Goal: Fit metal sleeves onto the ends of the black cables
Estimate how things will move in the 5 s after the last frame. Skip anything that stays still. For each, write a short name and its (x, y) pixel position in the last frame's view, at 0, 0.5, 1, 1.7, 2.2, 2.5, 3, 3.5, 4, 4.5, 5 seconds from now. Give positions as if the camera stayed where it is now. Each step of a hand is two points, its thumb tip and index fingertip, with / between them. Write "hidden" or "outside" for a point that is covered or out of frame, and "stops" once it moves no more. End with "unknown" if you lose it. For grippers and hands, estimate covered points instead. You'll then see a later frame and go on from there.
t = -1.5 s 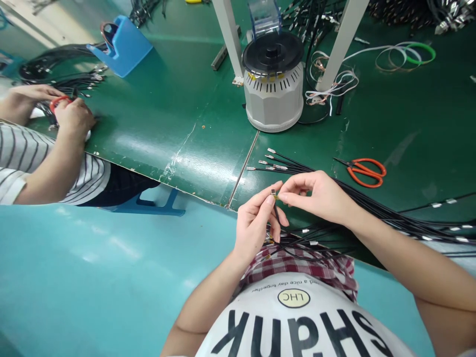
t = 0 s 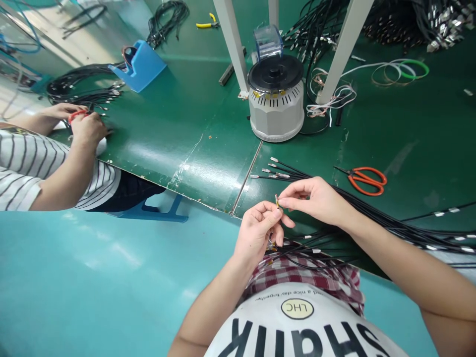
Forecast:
black cable with metal connector: (280, 216) (279, 216) (281, 220) (278, 221) (261, 235) (280, 254) stops
black cable with metal connector: (274, 178) (274, 178) (274, 178) (274, 178) (274, 178) (271, 180) (268, 190) (259, 219) (258, 219) (261, 211) (258, 210)
small yellow tape piece: (278, 203) (278, 204) (281, 208) (275, 208) (272, 235) (270, 251) stops
left hand: (282, 209)/(279, 215) (281, 210)/(280, 214) (283, 216)/(282, 220) (277, 214)/(276, 216) (254, 219)/(256, 222) (259, 237)/(267, 231) (265, 227)/(270, 221) (258, 210)/(268, 210) (260, 215)/(271, 215) (259, 198)/(269, 197) (256, 198)/(266, 198)
right hand: (280, 203)/(279, 203) (280, 207)/(278, 204) (280, 213)/(278, 206) (283, 201)/(278, 203) (303, 183)/(307, 181) (299, 183)/(301, 183) (300, 190)/(302, 192) (292, 233)/(291, 240) (260, 199)/(258, 197) (279, 109)/(277, 120) (274, 79)/(275, 99)

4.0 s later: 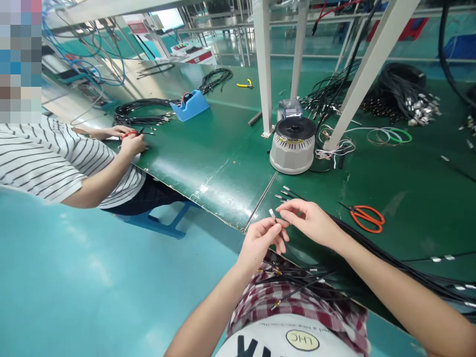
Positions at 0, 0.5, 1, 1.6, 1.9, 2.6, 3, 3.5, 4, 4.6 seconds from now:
small yellow tape piece: hidden hidden hidden (298, 143) (301, 141) (284, 217) stops
left hand: (281, 225)/(288, 228) (279, 214)/(285, 216) (276, 214)/(282, 216) (277, 214)/(273, 206) (278, 212)/(274, 204) (284, 221)/(283, 207) (286, 223)/(285, 208) (285, 225)/(286, 209) stops
right hand: (283, 213)/(279, 213) (301, 154)/(298, 160) (298, 136)/(296, 146) (299, 142)/(300, 146) (301, 145)/(301, 149) (286, 217)/(290, 222) (288, 219)/(292, 223) (289, 220)/(291, 223) (289, 220)/(293, 223) (291, 220)/(296, 223)

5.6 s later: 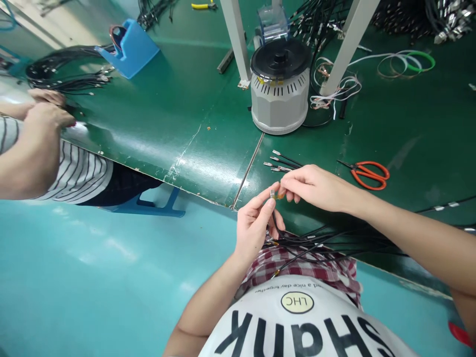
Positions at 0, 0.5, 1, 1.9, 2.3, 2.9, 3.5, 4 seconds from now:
black cable with metal connector: (274, 216) (271, 214) (263, 218) (271, 207) (272, 207) (270, 208) (273, 212) (278, 216)
small yellow tape piece: (277, 195) (271, 197) (265, 197) (269, 195) (269, 195) (268, 196) (269, 197) (272, 199)
left hand: (273, 202)/(274, 183) (269, 199)/(272, 182) (263, 202)/(266, 189) (271, 201)/(274, 205) (271, 202)/(274, 206) (274, 205)/(266, 205) (273, 203)/(270, 208) (275, 204)/(280, 212)
right hand: (282, 184)/(283, 198) (271, 199)/(274, 199) (270, 197)/(270, 200) (271, 195)/(270, 197) (272, 195)/(270, 197) (272, 195)/(271, 198) (271, 196)/(269, 199) (274, 199)/(272, 201)

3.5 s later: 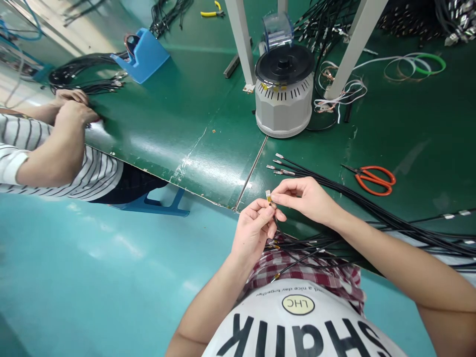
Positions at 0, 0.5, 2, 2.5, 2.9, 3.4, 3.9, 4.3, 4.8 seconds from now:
black cable with metal connector: hidden hidden (292, 200) (274, 228) (287, 226) (292, 215) (297, 222) (300, 227) (293, 225)
left hand: (274, 206)/(271, 212) (276, 208)/(281, 216) (286, 188)/(295, 190) (275, 209)/(284, 211) (277, 232)/(286, 213) (293, 225)/(294, 213) (302, 224)/(304, 218) (307, 223)/(306, 217) (301, 212)/(301, 214)
right hand: (272, 200)/(271, 202) (274, 203)/(273, 205) (297, 217)/(297, 218) (305, 217)/(299, 203) (297, 238)/(294, 224) (298, 200)/(298, 190) (303, 210)/(296, 192) (308, 209)/(303, 194) (302, 192)/(299, 189)

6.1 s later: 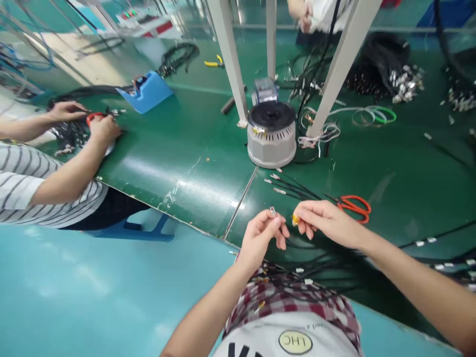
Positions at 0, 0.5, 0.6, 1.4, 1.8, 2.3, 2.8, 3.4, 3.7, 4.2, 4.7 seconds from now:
black cable with metal connector: (280, 229) (283, 239) (283, 240) (281, 235) (285, 245) stops
small yellow tape piece: (295, 220) (299, 234) (299, 234) (293, 226) (286, 232) (284, 236) (290, 235) (285, 236) stops
left hand: (280, 221)/(283, 224) (297, 233)/(290, 237) (295, 233)/(290, 237) (280, 230)/(274, 217) (285, 239)/(284, 215) (286, 241)/(286, 217) stops
right hand: (297, 212)/(298, 226) (293, 219)/(305, 239) (293, 219)/(305, 239) (295, 226)/(293, 227) (287, 233)/(288, 235) (285, 236)/(290, 241) (291, 238)/(290, 236) (287, 236)/(291, 240) stops

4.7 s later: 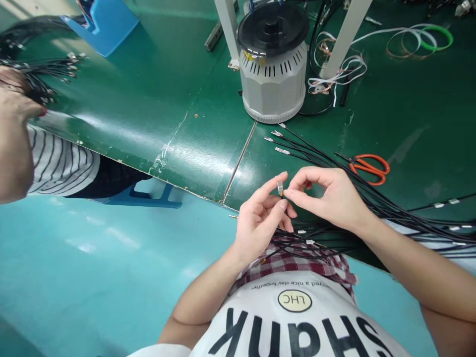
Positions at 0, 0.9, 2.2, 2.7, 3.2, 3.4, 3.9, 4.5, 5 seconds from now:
left hand: (288, 204)/(285, 175) (287, 201)/(287, 177) (278, 196)/(288, 177) (278, 196)/(287, 179) (276, 196)/(286, 177) (275, 196)/(285, 176) (279, 199)/(289, 177) stops

